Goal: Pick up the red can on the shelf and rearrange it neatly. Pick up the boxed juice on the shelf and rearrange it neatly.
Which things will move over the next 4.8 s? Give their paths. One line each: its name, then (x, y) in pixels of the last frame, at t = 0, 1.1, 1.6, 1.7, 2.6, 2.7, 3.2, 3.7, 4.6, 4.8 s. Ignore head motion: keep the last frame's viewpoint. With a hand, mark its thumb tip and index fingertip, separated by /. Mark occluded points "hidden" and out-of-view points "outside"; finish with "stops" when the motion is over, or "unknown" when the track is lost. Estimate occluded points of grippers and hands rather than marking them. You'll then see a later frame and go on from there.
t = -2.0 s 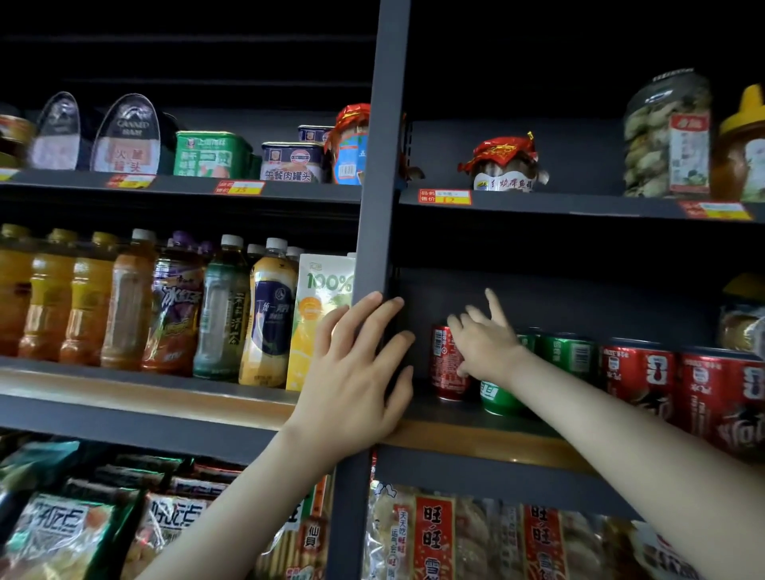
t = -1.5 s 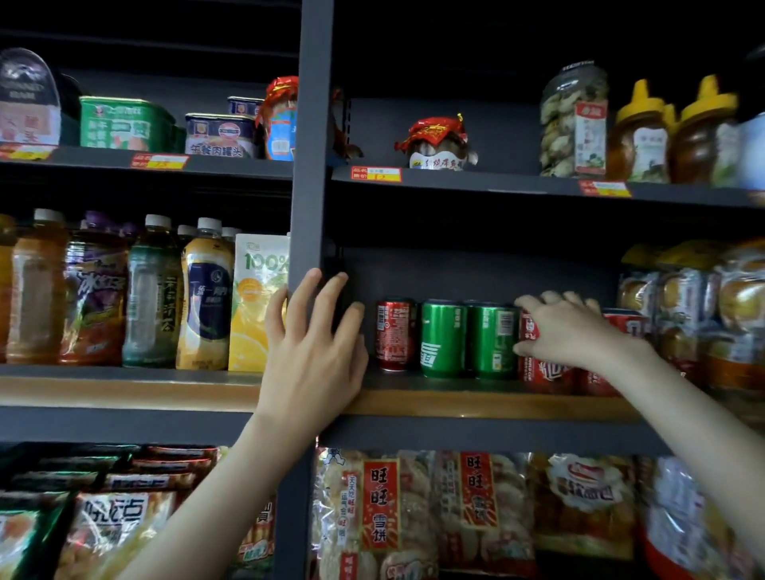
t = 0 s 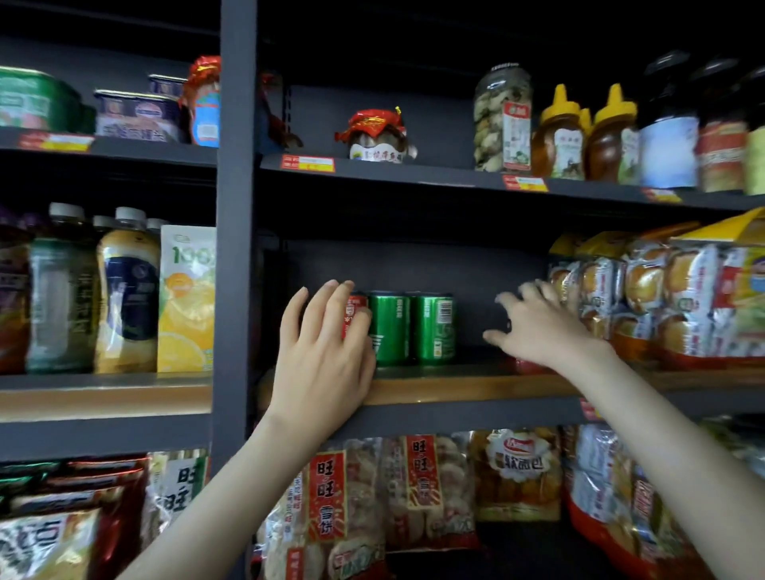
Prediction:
red soda can: (531, 341) (288, 332) (284, 330) (287, 330) hidden hidden hidden hidden hidden hidden
red soda can: (355, 325) (355, 325) (355, 325) (355, 325) (315, 326) (308, 327) (280, 325) hidden hidden hidden
left hand: (356, 336)/(348, 314) (246, 357)/(252, 305) (248, 357)/(259, 306) (248, 357)/(259, 304) (239, 339)/(259, 288) (238, 339)/(257, 288) (238, 338)/(258, 289) (236, 340)/(257, 291) (29, 348)/(26, 303) outside
right hand: (484, 326)/(497, 292) (274, 330)/(278, 290) (285, 343)/(284, 285) (288, 341)/(291, 291) (335, 359)/(316, 281) (329, 359)/(309, 280) (292, 351)/(281, 274) (310, 331)/(300, 256) (99, 320)/(113, 236) (107, 282)/(153, 205)

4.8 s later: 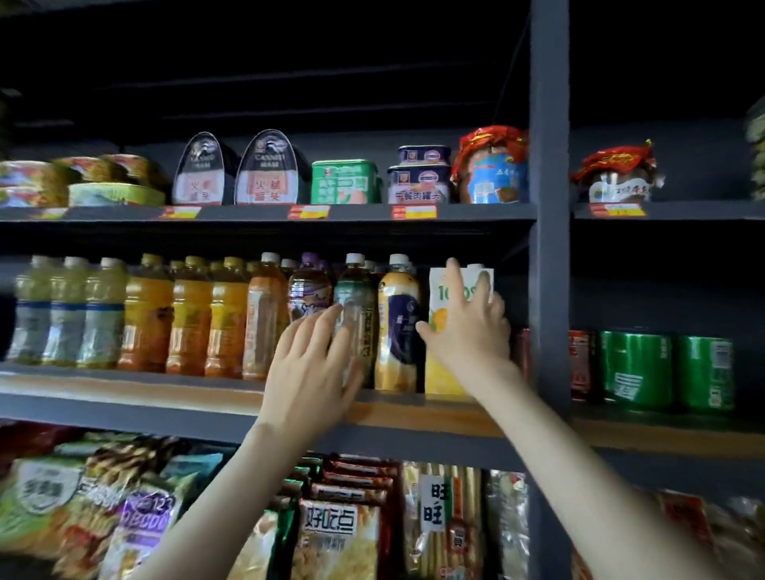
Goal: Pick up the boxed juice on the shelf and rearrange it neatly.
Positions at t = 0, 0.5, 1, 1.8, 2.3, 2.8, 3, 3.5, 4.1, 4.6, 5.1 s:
yellow and white lemon juice carton: (458, 331) (458, 332) (430, 314) (408, 404) outside outside outside outside outside outside outside
left hand: (354, 353)/(340, 329) (335, 359)/(329, 340) (357, 359)/(350, 330) (385, 544)/(343, 419) outside outside outside outside unknown
right hand: (418, 318)/(454, 254) (427, 320)/(465, 258) (413, 342)/(436, 273) (377, 432)/(462, 330) outside outside outside outside outside outside outside

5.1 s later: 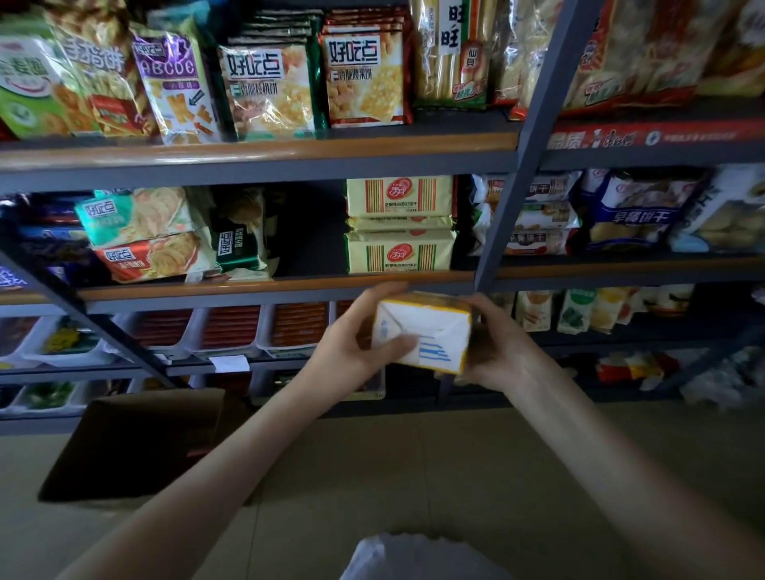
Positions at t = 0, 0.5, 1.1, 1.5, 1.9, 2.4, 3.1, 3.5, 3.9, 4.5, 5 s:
yellow and white lemon juice carton: (423, 332) (420, 320) (423, 298) (414, 296) (413, 285) (425, 123) outside outside outside outside outside
left hand: (414, 338)/(409, 283) (413, 325)/(398, 273) (424, 329)/(404, 256) (413, 303)/(377, 233) (419, 335)/(392, 248) (422, 187)/(358, 57) outside outside outside outside outside
right hand: (444, 302)/(421, 308) (444, 288)/(439, 261) (406, 302)/(421, 243) (419, 291)/(452, 232) (415, 333)/(419, 260) (402, 174)/(430, 104) outside outside outside outside outside

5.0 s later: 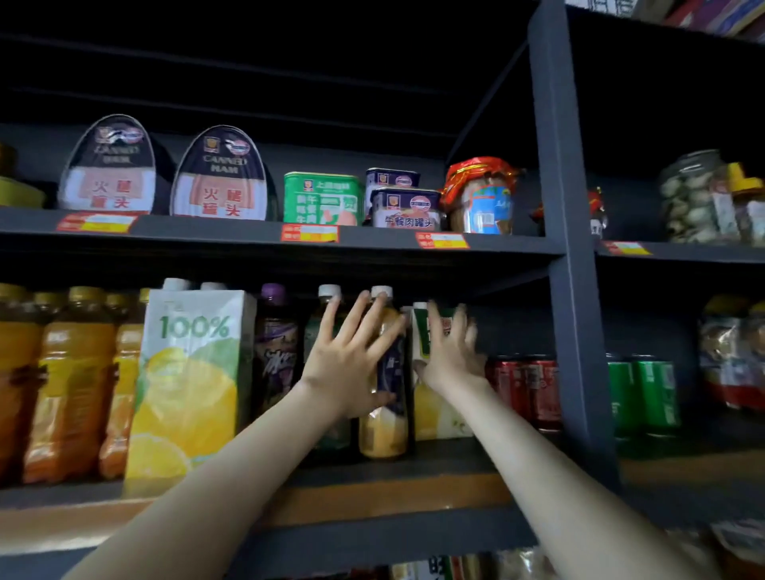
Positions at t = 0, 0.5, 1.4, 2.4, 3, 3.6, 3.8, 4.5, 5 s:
pear juice carton with green label: (441, 372) (440, 373) (453, 354) hidden hidden hidden hidden hidden hidden
left hand: (394, 397)/(383, 330) (393, 392)/(397, 313) (463, 411)/(397, 333) unknown
right hand: (416, 360)/(433, 298) (406, 344)/(442, 296) (426, 374)/(461, 309) unknown

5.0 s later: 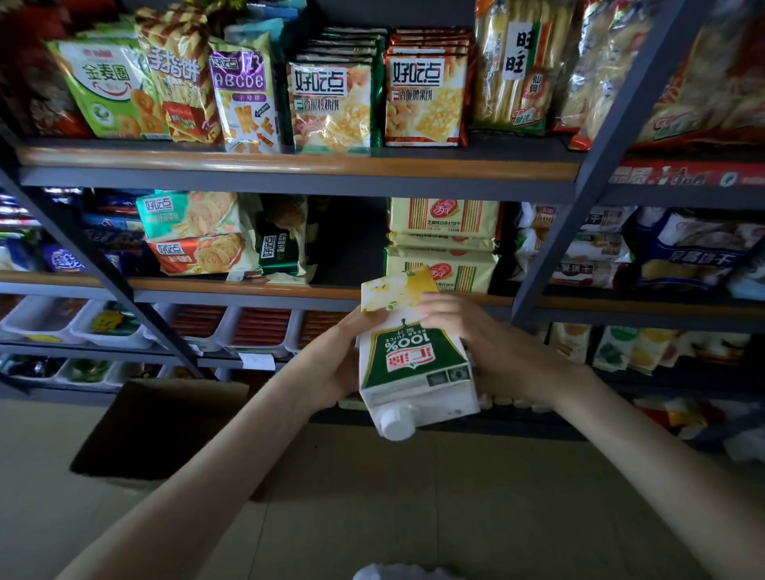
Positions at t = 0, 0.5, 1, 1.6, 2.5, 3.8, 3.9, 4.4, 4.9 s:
pear juice carton with green label: (414, 350) (434, 314) (434, 312) (436, 117) outside outside outside stops
left hand: (390, 318)/(402, 321) (422, 349)/(398, 272) (436, 283)/(435, 301) (442, 62)/(400, 78) outside outside outside outside outside
right hand: (427, 372)/(410, 312) (440, 346)/(444, 278) (476, 288)/(448, 275) (489, 90)/outside outside outside outside outside outside

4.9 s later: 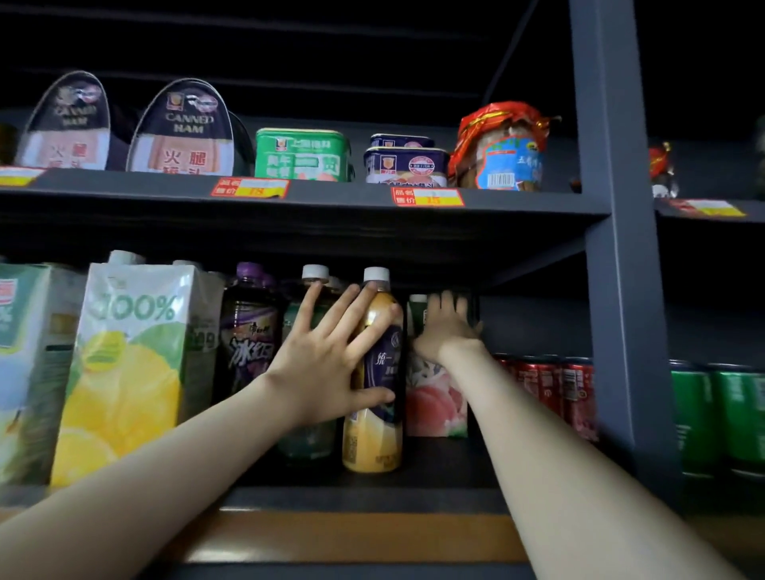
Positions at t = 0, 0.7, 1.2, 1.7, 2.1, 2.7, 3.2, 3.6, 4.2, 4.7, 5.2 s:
pink peach juice carton with green label: (438, 366) (445, 369) (448, 367) (525, 310) hidden hidden hidden hidden hidden hidden hidden
left hand: (389, 388)/(385, 307) (400, 383)/(401, 294) (450, 396)/(398, 309) (477, 385)/(415, 268) unknown
right hand: (412, 333)/(432, 292) (412, 324)/(459, 277) (422, 347)/(477, 270) (466, 361)/(581, 215) unknown

